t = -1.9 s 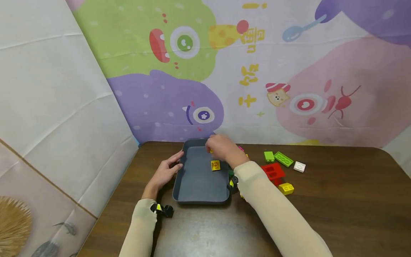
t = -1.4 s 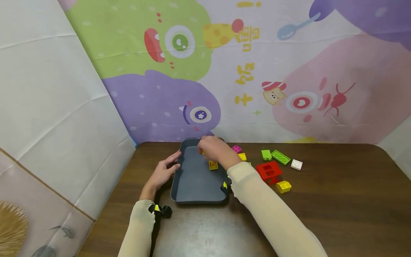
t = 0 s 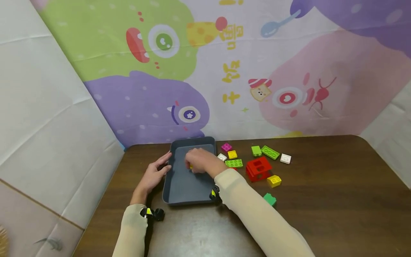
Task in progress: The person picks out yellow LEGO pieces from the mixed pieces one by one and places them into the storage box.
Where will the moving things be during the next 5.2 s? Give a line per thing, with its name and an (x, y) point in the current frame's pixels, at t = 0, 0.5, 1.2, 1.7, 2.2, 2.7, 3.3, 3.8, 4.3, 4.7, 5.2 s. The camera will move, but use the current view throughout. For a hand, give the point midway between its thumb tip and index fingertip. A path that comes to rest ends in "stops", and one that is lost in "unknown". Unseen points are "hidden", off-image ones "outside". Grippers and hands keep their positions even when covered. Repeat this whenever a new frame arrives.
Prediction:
right hand: (189, 168) (190, 171) (190, 172) (190, 172) (190, 172) (189, 171) (188, 168) (188, 166) (187, 166) (188, 165) (195, 161)

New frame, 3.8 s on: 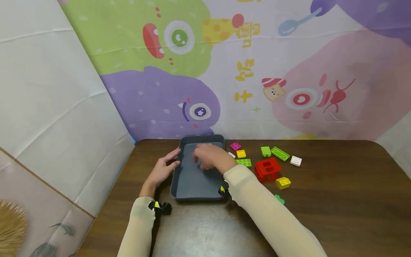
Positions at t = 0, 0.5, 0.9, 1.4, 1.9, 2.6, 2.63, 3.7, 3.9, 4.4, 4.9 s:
right hand: (197, 163) (195, 162) (196, 162) (204, 159) (209, 158) (222, 152) (223, 151) (233, 147) (233, 148) (235, 153) (236, 154)

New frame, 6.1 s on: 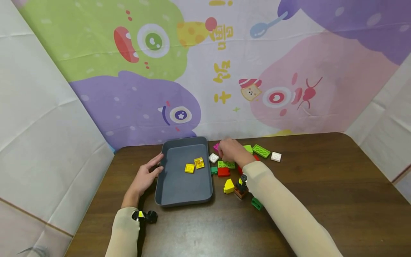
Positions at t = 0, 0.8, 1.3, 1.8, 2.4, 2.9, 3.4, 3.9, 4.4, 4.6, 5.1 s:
right hand: (221, 157) (220, 155) (220, 149) (219, 143) (216, 145) (212, 147) (207, 149) (202, 152) (196, 154) (193, 156) (190, 161)

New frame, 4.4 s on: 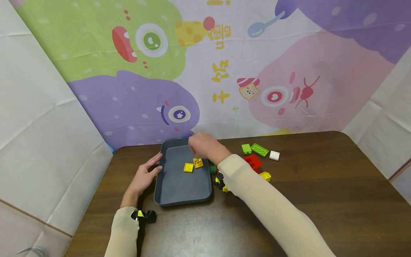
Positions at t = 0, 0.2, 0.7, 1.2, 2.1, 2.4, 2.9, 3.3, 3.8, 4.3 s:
right hand: (195, 154) (192, 156) (189, 160) (192, 172) (196, 181) (196, 182) (195, 183) (193, 183) (190, 177) (186, 177)

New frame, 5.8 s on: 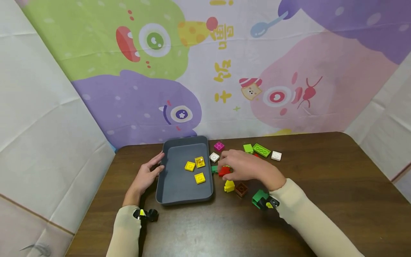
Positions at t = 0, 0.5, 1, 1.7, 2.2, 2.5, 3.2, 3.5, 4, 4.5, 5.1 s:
yellow sloped brick: (229, 186) (229, 186) (229, 186) (229, 186) (228, 185) (227, 186) (227, 187) (226, 187) (226, 184) (227, 180) (223, 174)
right hand: (219, 174) (222, 176) (224, 179) (223, 183) (223, 188) (222, 190) (222, 192) (222, 192) (222, 189) (222, 184) (216, 176)

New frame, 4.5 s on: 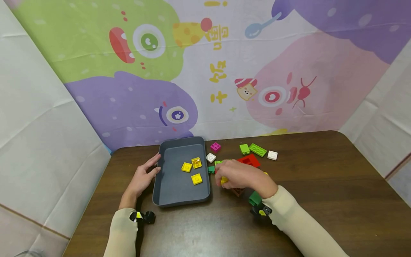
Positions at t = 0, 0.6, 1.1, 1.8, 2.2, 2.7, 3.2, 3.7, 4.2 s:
yellow sloped brick: (224, 180) (220, 174) (219, 171) (218, 164) (214, 163) (209, 159) (202, 158) (193, 160) (188, 161)
right hand: (218, 185) (213, 177) (212, 173) (211, 167) (208, 166) (203, 163) (196, 163) (189, 164) (184, 165)

